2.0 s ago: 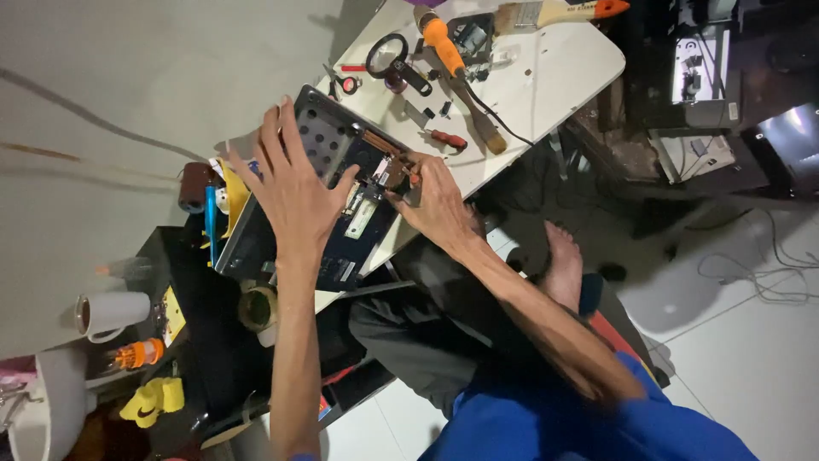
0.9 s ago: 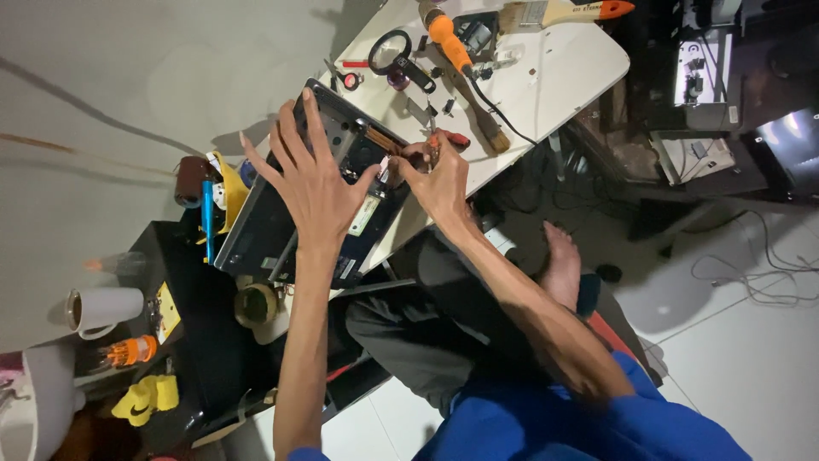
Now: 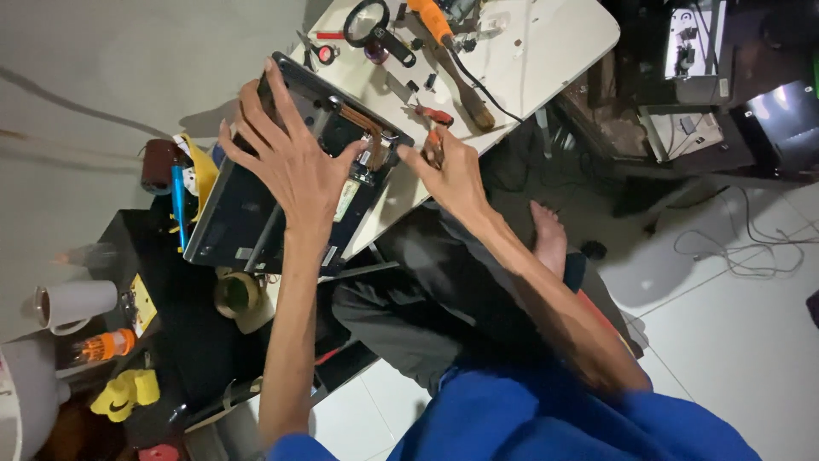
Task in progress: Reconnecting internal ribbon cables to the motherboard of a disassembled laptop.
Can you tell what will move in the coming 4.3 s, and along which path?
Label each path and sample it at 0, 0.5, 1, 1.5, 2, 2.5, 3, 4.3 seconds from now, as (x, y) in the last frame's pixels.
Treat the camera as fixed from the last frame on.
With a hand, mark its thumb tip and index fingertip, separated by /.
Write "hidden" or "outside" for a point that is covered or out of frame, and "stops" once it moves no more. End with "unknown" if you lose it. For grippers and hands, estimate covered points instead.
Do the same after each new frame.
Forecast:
orange and black screwdriver: (433, 138) (427, 175) (424, 178) (424, 156) (405, 128) (405, 124) (424, 146) (418, 176)
left hand: (383, 129)/(269, 68) (384, 127)/(270, 65) (369, 154)/(366, 132) (382, 152)/(303, 68) (385, 139)/(293, 71) (375, 145)/(316, 84) (370, 140)/(323, 80) (370, 138)/(319, 79)
right hand: (404, 151)/(431, 160) (428, 182)/(430, 174) (424, 182)/(424, 178) (414, 168)/(407, 167) (396, 141)/(386, 139) (394, 136)/(384, 140) (416, 161)/(410, 146) (420, 186)/(412, 168)

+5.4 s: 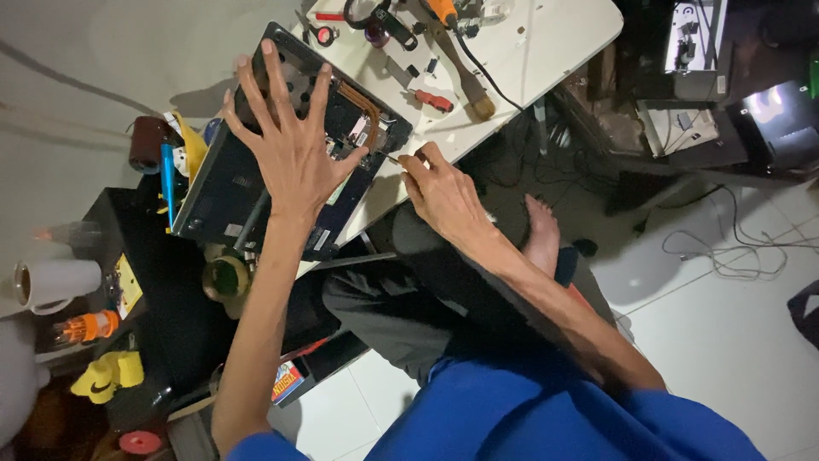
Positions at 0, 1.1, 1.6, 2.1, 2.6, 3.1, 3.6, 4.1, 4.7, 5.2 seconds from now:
left hand: (379, 131)/(328, 57) (377, 124)/(331, 55) (371, 119)/(330, 55) (368, 127)/(330, 57) (366, 130)/(329, 56) (368, 121)/(326, 54) (363, 125)/(323, 56) stops
right hand: (410, 177)/(404, 163) (405, 175)/(411, 161) (397, 171)/(411, 166) (402, 176)/(409, 166) (402, 176)/(408, 162) (396, 171)/(410, 155) stops

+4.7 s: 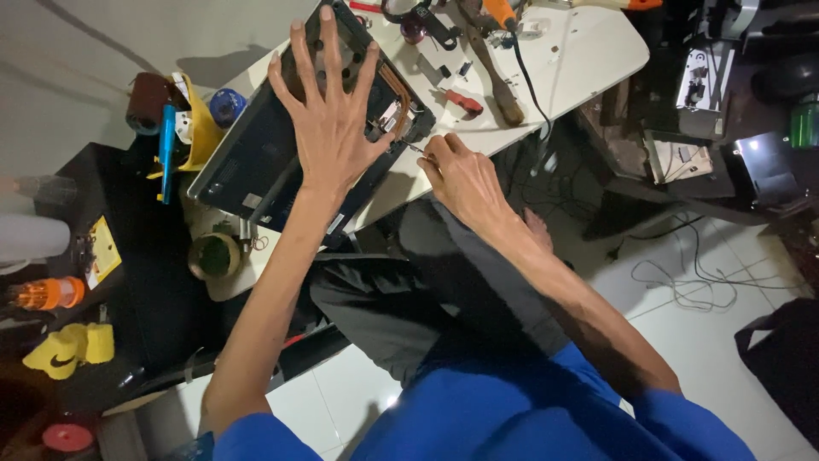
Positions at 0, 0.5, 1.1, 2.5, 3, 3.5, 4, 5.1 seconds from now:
black laptop with open underside: (308, 127) (309, 126) (309, 124) (322, 129) (322, 129) (323, 125) (325, 122) (329, 121)
orange and black screwdriver: (430, 158) (431, 157) (438, 157) (455, 117) (460, 109) (458, 109) (476, 117) (461, 90)
left hand: (394, 115)/(377, 36) (396, 116)/(376, 35) (392, 113)/(375, 32) (408, 130)/(350, 26) (392, 129)/(366, 29) (388, 128)/(372, 38) (402, 119)/(367, 33) (402, 123)/(367, 31)
right hand: (424, 163)/(435, 156) (426, 162)/(432, 155) (433, 163)/(438, 153) (448, 116)/(427, 115) (454, 94)/(440, 111) (453, 100)/(436, 121) (474, 121)/(458, 129) (457, 85)/(436, 106)

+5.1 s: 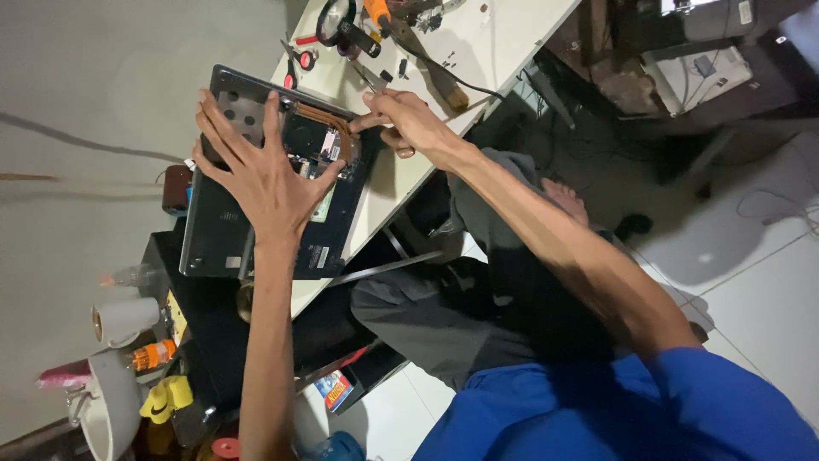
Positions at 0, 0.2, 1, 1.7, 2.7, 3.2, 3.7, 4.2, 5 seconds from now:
black laptop with open underside: (274, 177) (273, 176) (273, 179) (273, 180) (275, 182) (279, 183) (278, 182) (274, 179) (234, 198)
orange and black screwdriver: (380, 99) (376, 99) (393, 105) (355, 103) (357, 101) (357, 100) (359, 101) (359, 102) (370, 145)
left hand: (348, 148)/(272, 87) (348, 150)/(270, 87) (347, 147)/(269, 88) (347, 149)/(269, 89) (346, 157)/(272, 91) (346, 157)/(271, 93) (348, 154)/(273, 91) (352, 155)/(272, 92) (314, 148)/(323, 130)
right hand: (368, 98)/(367, 122) (364, 99)/(368, 120) (386, 136)/(389, 121) (360, 131)/(365, 115) (357, 129)/(364, 112) (356, 129)/(368, 115) (356, 130)/(365, 115) (356, 126)/(368, 112) (379, 149)/(377, 146)

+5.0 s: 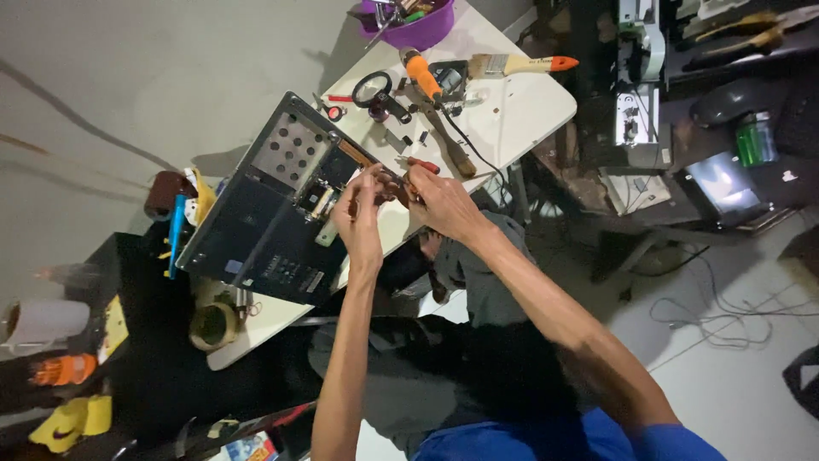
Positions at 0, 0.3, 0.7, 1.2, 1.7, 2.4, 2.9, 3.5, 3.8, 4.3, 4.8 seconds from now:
orange and black screwdriver: (408, 190) (411, 198) (426, 194) (476, 191) (480, 192) (478, 188) (475, 192) (435, 209) (428, 206) (433, 203) (423, 207)
small thin precision screwdriver: hidden hidden hidden hidden hidden hidden (399, 182) (399, 221) (401, 220) (405, 215) (396, 220)
left hand: (370, 178)/(378, 167) (382, 176)/(384, 168) (396, 175)/(399, 170) (452, 145)/(451, 146) (448, 137)/(449, 137) (455, 141)/(455, 146) (415, 165)/(416, 166) (412, 203)/(404, 193) (413, 200)/(406, 192) (419, 194)/(411, 185) (412, 206)/(401, 190)
right hand: (412, 195)/(417, 191) (418, 206)/(418, 196) (420, 201)/(430, 197) (454, 192)/(474, 194) (458, 188)/(480, 193) (458, 187)/(480, 193) (452, 197)/(473, 195) (434, 211)/(430, 208) (425, 208)/(422, 205) (434, 208)/(427, 203) (423, 208)/(416, 205)

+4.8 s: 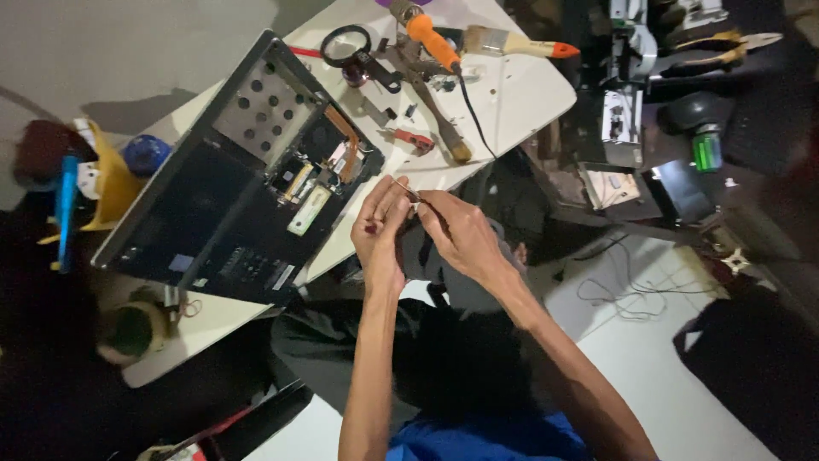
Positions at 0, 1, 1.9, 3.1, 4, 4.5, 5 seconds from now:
black laptop with open underside: (241, 179) (276, 171) (292, 169) (297, 175) (309, 176) stops
orange and black screwdriver: (424, 204) (430, 190) (431, 194) (429, 201) (411, 209) (402, 206) (401, 206)
small thin precision screwdriver: (384, 214) (337, 166) (347, 156) (346, 165) (353, 163) stops
left hand: (406, 200)/(389, 179) (327, 179)/(345, 132) (334, 183)/(344, 161) (332, 183)/(345, 158) (338, 185)/(349, 159) (339, 178)/(350, 156) (340, 182)/(355, 153)
right hand: (425, 205)/(414, 200) (441, 204)/(429, 192) (440, 208)/(427, 198) (438, 213)/(427, 203) (414, 221)/(414, 204) (403, 218)/(398, 200) (402, 217)/(395, 201)

